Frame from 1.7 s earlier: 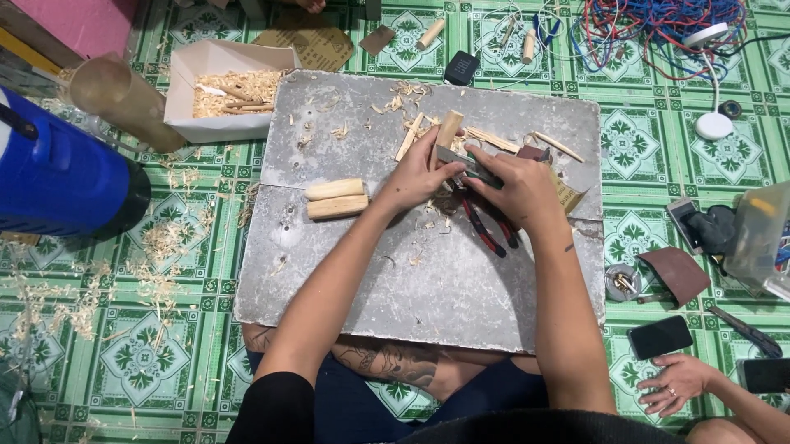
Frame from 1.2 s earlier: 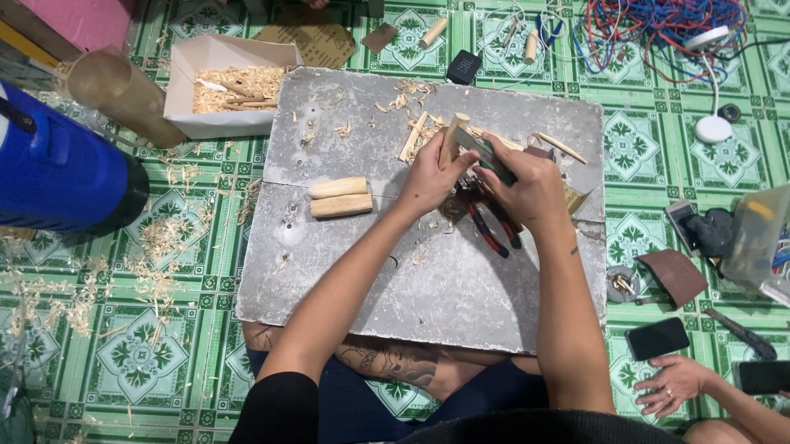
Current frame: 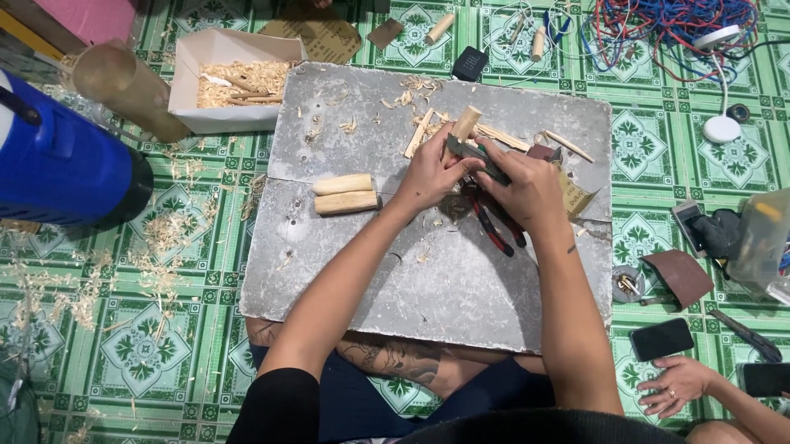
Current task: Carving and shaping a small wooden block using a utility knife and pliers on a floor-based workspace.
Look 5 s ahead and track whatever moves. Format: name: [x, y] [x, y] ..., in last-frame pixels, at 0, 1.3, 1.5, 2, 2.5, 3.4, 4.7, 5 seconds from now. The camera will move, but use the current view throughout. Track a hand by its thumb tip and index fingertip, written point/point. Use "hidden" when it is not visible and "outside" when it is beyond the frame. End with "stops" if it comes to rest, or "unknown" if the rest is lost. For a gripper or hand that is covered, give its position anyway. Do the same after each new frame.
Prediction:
small carved wooden block: [462, 130] [406, 120] [419, 123] [447, 140] [455, 138] [459, 137] [456, 139] [445, 138]
green utility knife: [483, 162] [488, 159] [488, 159] [482, 164] [483, 164] [487, 164] [486, 159] [492, 147]
left hand: [483, 161]/[474, 140] [434, 117]/[421, 120] [439, 129]/[436, 124] [459, 163]/[462, 142] [473, 162]/[464, 156] [479, 163]/[465, 158] [480, 155]/[464, 161] [477, 144]/[453, 160]
right hand: [478, 176]/[480, 142] [484, 170]/[486, 138] [483, 173]/[487, 140] [480, 175]/[480, 142] [480, 176]/[479, 143] [481, 176]/[481, 144] [478, 170]/[483, 138] [480, 155]/[493, 122]

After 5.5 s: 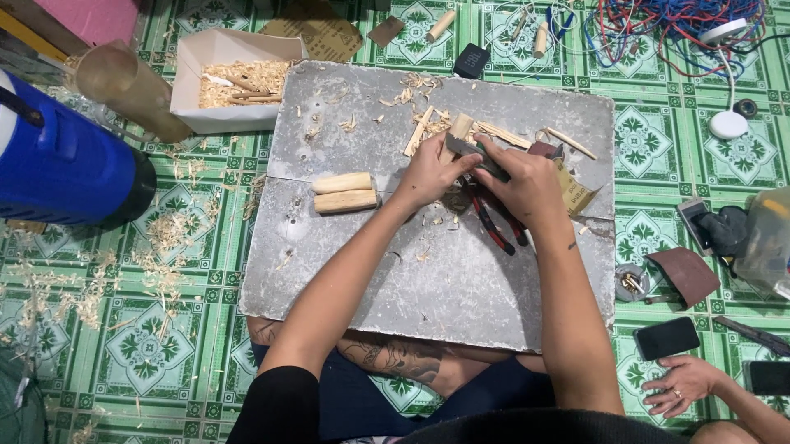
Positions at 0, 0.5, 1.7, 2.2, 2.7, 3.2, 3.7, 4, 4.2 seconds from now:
green utility knife: [483, 159] [494, 144] [484, 154] [491, 140] [480, 162] [483, 156] [488, 143] [502, 146] [483, 157]
left hand: [475, 158]/[462, 158] [478, 142]/[450, 153] [471, 154]/[467, 142] [471, 134]/[451, 154] [479, 154]/[458, 156] [478, 147]/[456, 159] [475, 133]/[445, 155] [474, 140]/[453, 150] [472, 152]/[460, 151]
right hand: [478, 172]/[479, 139] [481, 154]/[494, 121] [477, 166]/[479, 132] [480, 151]/[495, 117] [474, 174]/[476, 141] [475, 168]/[477, 133] [475, 154]/[488, 121] [486, 155]/[498, 121] [474, 168]/[477, 134]

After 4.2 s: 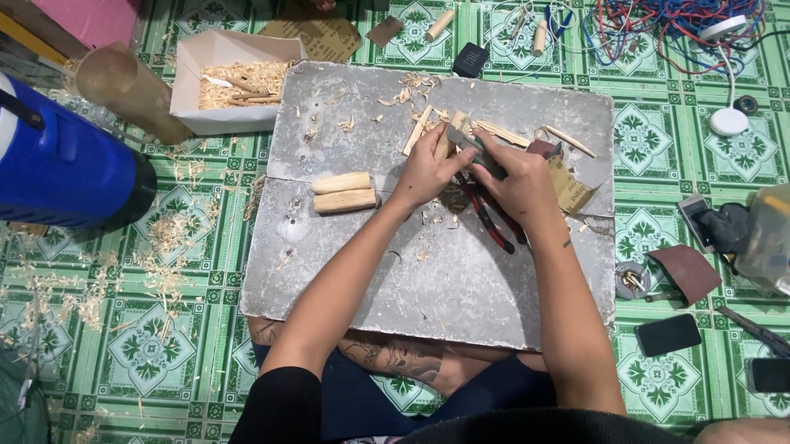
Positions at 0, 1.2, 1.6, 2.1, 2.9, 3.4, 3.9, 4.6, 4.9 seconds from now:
small carved wooden block: [449, 134] [449, 138] [446, 141] [451, 139] [426, 128] [447, 136] [432, 134] [450, 137] [446, 137]
green utility knife: [483, 155] [479, 155] [484, 153] [481, 158] [499, 145] [478, 160] [496, 145] [484, 153] [488, 147]
left hand: [472, 151]/[459, 150] [469, 151]/[455, 160] [454, 136]/[467, 139] [472, 158]/[461, 156] [466, 138]/[435, 146] [474, 163]/[458, 158] [470, 147]/[440, 155] [480, 152]/[461, 154] [478, 148]/[455, 150]
right hand: [474, 167]/[476, 132] [472, 166]/[474, 131] [474, 162]/[480, 127] [476, 167]/[476, 133] [487, 154]/[495, 121] [472, 171]/[474, 139] [482, 152]/[494, 119] [478, 166]/[479, 132] [482, 160]/[488, 123]

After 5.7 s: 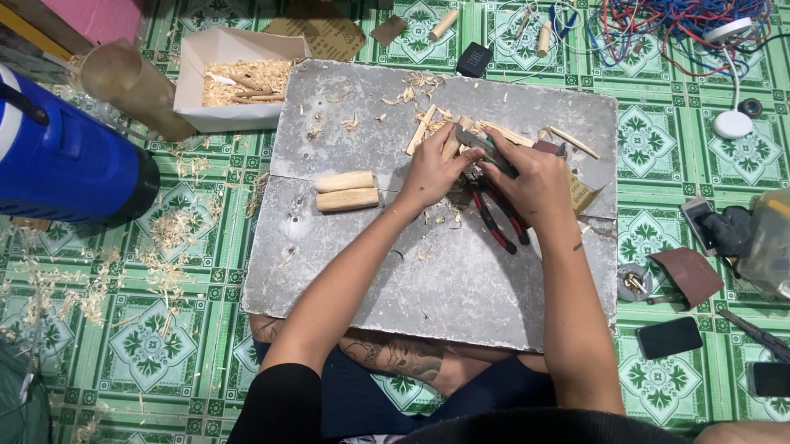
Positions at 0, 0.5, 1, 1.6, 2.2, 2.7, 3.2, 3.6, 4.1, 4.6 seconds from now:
green utility knife: [492, 154] [509, 140] [492, 155] [498, 143] [488, 154] [489, 154] [501, 146] [487, 156] [486, 154] [504, 142]
left hand: [485, 149]/[464, 152] [468, 140]/[472, 141] [482, 159]/[472, 155] [484, 142]/[450, 160] [485, 155]/[464, 156] [487, 151]/[454, 161] [479, 146]/[450, 158] [484, 162]/[466, 152] [485, 157]/[460, 165] [486, 151]/[455, 162]
right hand: [489, 164]/[491, 130] [494, 148]/[509, 114] [487, 169]/[490, 136] [490, 152]/[498, 119] [481, 168]/[485, 134] [486, 164]/[489, 130] [488, 156]/[499, 124] [481, 170]/[484, 136] [482, 166]/[482, 132] [489, 150]/[504, 117]

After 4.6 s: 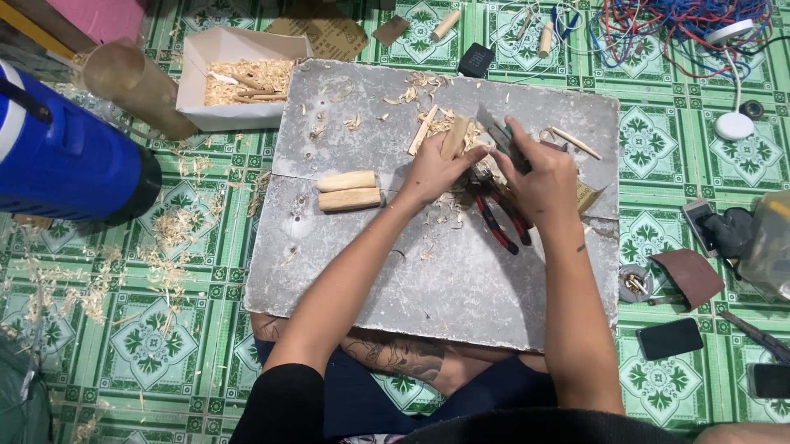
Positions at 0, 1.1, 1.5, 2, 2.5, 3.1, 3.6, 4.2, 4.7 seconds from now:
small carved wooden block: [454, 138] [453, 136] [459, 135] [457, 138] [461, 140] [428, 196] [420, 208] stops
green utility knife: [506, 142] [496, 149] [492, 148] [504, 138] [532, 122] [530, 221] [546, 245] stops
left hand: [487, 150]/[457, 162] [484, 142]/[464, 153] [485, 146]/[471, 141] [486, 142]/[460, 154] [483, 144]/[483, 134] [424, 215]/[424, 195] [342, 239]/[336, 220] [318, 246]/[300, 230] [313, 245]/[295, 229]
right hand: [491, 150]/[506, 117] [488, 159]/[497, 126] [485, 162]/[490, 128] [491, 147]/[508, 114] [523, 134]/[543, 99] [528, 242]/[538, 223] [580, 261]/[597, 242] [596, 269]/[595, 255] [593, 258]/[594, 245]

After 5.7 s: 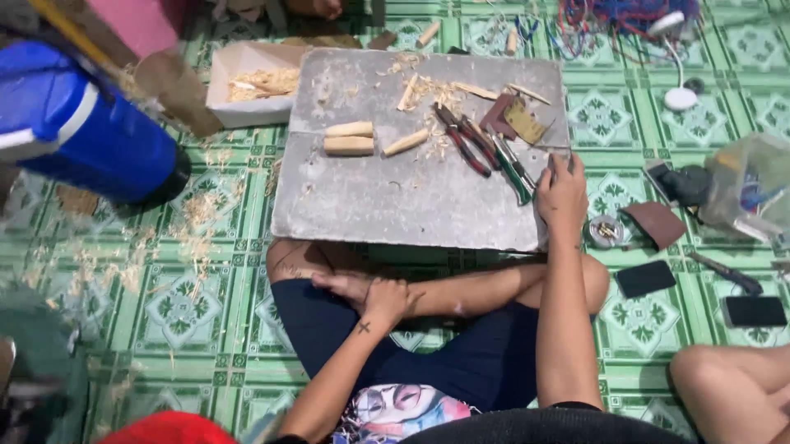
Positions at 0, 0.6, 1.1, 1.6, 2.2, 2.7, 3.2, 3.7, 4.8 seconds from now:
small carved wooden block: [405, 142] [405, 142] [405, 142] [405, 142] [413, 114] [409, 98] [414, 100] [414, 98] [410, 105]
green utility knife: [511, 170] [511, 170] [511, 170] [511, 170] [502, 131] [451, 114] [440, 128] [440, 126] [443, 113]
left hand: [421, 293]/[400, 292] [288, 177]/[268, 175] [291, 178]/[271, 186] [361, 143]/[355, 127] [410, 125]/[413, 108] [418, 112]/[415, 93] [429, 120]/[422, 86] [432, 118]/[423, 91] [433, 101]/[423, 101]
right hand: [546, 173]/[551, 158] [542, 169]/[560, 155] [538, 167]/[560, 156] [521, 162]/[528, 145] [497, 136]/[505, 116] [440, 111]/[438, 86] [441, 127]/[433, 106] [439, 124]/[432, 104] [440, 115]/[438, 90]

